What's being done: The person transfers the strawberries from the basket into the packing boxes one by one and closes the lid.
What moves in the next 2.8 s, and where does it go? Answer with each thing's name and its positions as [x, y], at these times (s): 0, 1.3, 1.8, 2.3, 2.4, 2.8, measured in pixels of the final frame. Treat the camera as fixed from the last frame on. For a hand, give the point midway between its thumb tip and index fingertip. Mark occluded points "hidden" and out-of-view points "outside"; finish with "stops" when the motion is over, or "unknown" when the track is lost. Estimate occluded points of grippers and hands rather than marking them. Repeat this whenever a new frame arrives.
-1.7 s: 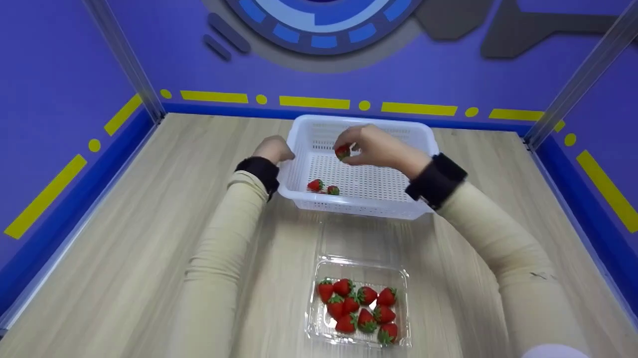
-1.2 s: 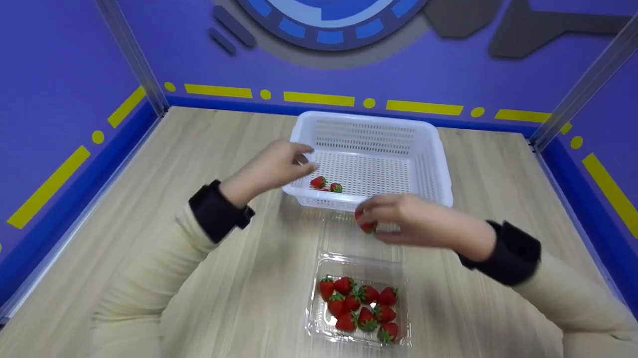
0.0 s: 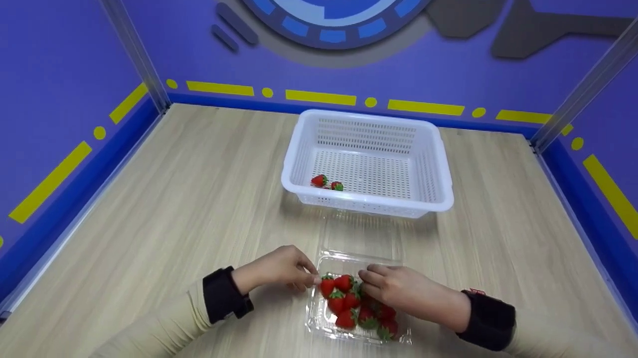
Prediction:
left hand: [320, 284] [318, 286] [310, 273] [289, 211] [283, 189] [286, 126]
right hand: [374, 288] [370, 291] [372, 290] [381, 242] [385, 220] [376, 125]

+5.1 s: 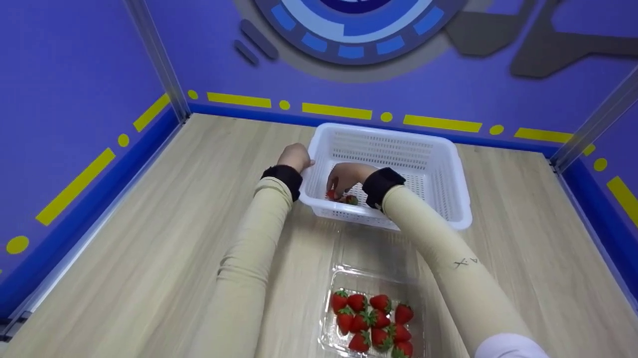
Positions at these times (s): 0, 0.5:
red strawberry: [332, 194] [346, 177]
right hand: [338, 200] [348, 183]

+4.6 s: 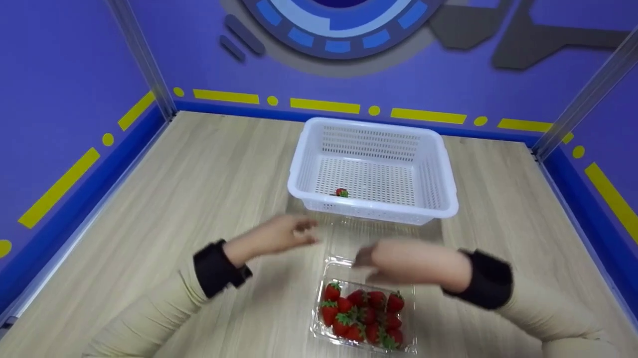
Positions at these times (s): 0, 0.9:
left hand: [323, 235] [302, 161]
right hand: [364, 278] [356, 154]

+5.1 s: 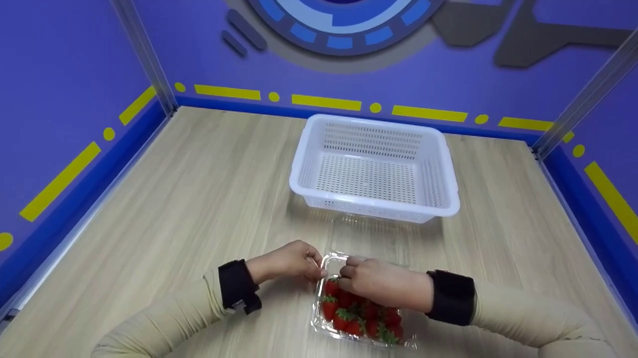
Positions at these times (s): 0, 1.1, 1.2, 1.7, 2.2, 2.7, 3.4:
left hand: [327, 280] [326, 279] [326, 279] [329, 275] [325, 278] [312, 200] [305, 139]
right hand: [357, 289] [354, 290] [354, 290] [355, 291] [359, 291] [363, 212] [360, 132]

